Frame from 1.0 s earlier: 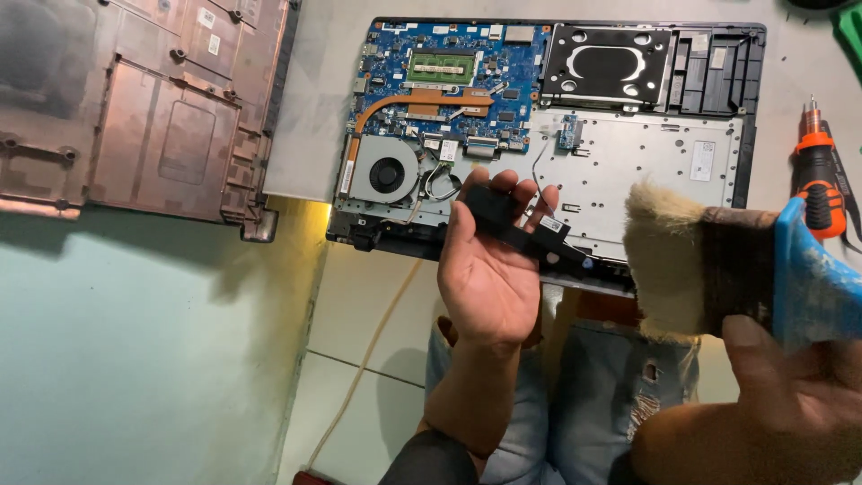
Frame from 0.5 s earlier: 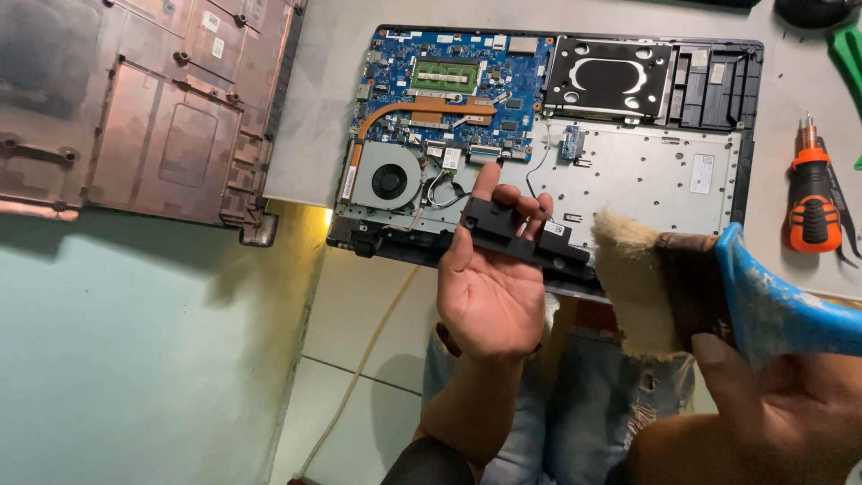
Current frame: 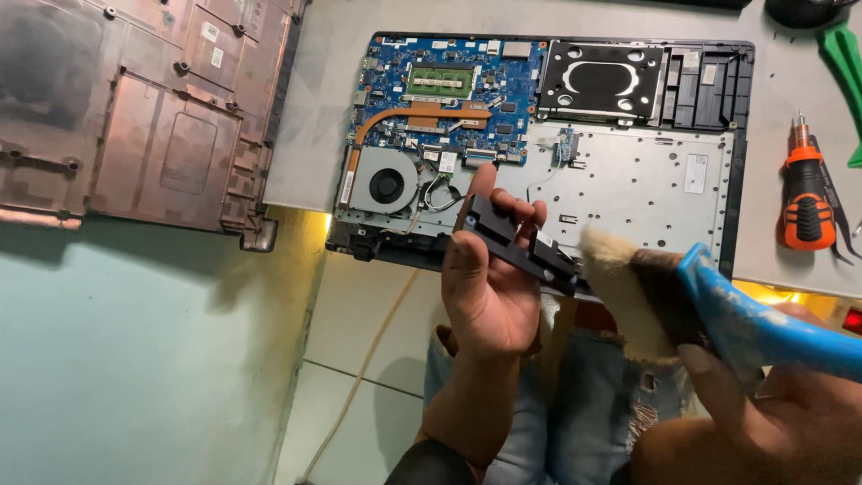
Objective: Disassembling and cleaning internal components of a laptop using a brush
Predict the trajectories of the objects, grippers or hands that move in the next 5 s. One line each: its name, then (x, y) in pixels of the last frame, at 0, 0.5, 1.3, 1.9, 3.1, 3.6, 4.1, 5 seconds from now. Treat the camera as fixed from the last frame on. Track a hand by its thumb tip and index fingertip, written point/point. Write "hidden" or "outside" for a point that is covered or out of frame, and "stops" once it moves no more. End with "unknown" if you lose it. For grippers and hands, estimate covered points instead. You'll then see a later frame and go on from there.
black laptop speaker module with wire: (520, 245) (545, 246) (527, 258) (537, 269) (542, 273) (527, 267) (511, 277) (540, 289)
paintbrush with blue handle: (700, 307) (666, 304) (695, 309) (771, 288) (745, 318) (722, 330) (724, 321) (675, 300)
left hand: (465, 241)/(487, 175) (533, 256)/(554, 187) (461, 219)/(521, 178) (497, 214)/(545, 213) (512, 214)/(545, 210) (495, 210)/(524, 205) (458, 220)/(545, 185) (502, 232)/(579, 196)
right hand: (694, 343)/(730, 317) (657, 336)/(690, 325) (695, 348)/(705, 278) (733, 336)/(789, 270) (732, 365)/(772, 304) (706, 370)/(735, 305) (712, 365)/(755, 302) (658, 343)/(691, 353)

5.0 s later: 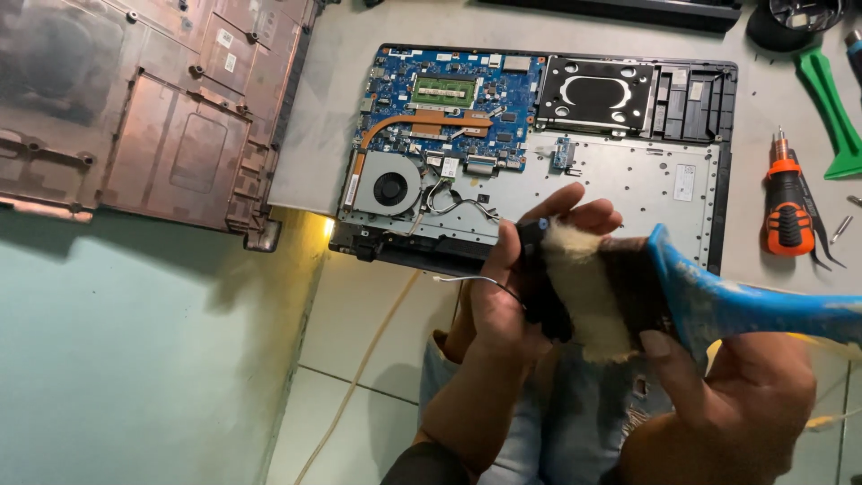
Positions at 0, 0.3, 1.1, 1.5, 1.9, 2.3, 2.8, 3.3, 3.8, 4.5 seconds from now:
black laptop speaker module with wire: (539, 280) (530, 269) (507, 259) (514, 266) (516, 260) (519, 264) (533, 249) (380, 169) (302, 108) (326, 111)
paintbrush with blue handle: (667, 292) (685, 315) (650, 326) (657, 300) (652, 320) (658, 316) (737, 294) (781, 294) (772, 288) outside
left hand: (503, 226)/(576, 191) (480, 220)/(544, 182) (460, 215)/(520, 179) (461, 217)/(522, 181) (468, 216)/(529, 181) (481, 222)/(528, 187) (503, 218)/(499, 181) (334, 167)/(331, 160) (276, 113)/(254, 108) (547, 7)/outside
right hand: (651, 333)/(683, 343) (681, 355)/(703, 309) (656, 350)/(700, 329) (650, 354)/(714, 384) (657, 358)/(675, 332) (665, 357)/(691, 351) (724, 342)/(744, 331) (758, 334)/(806, 261) (746, 346)/(794, 274) (825, 355)/outside

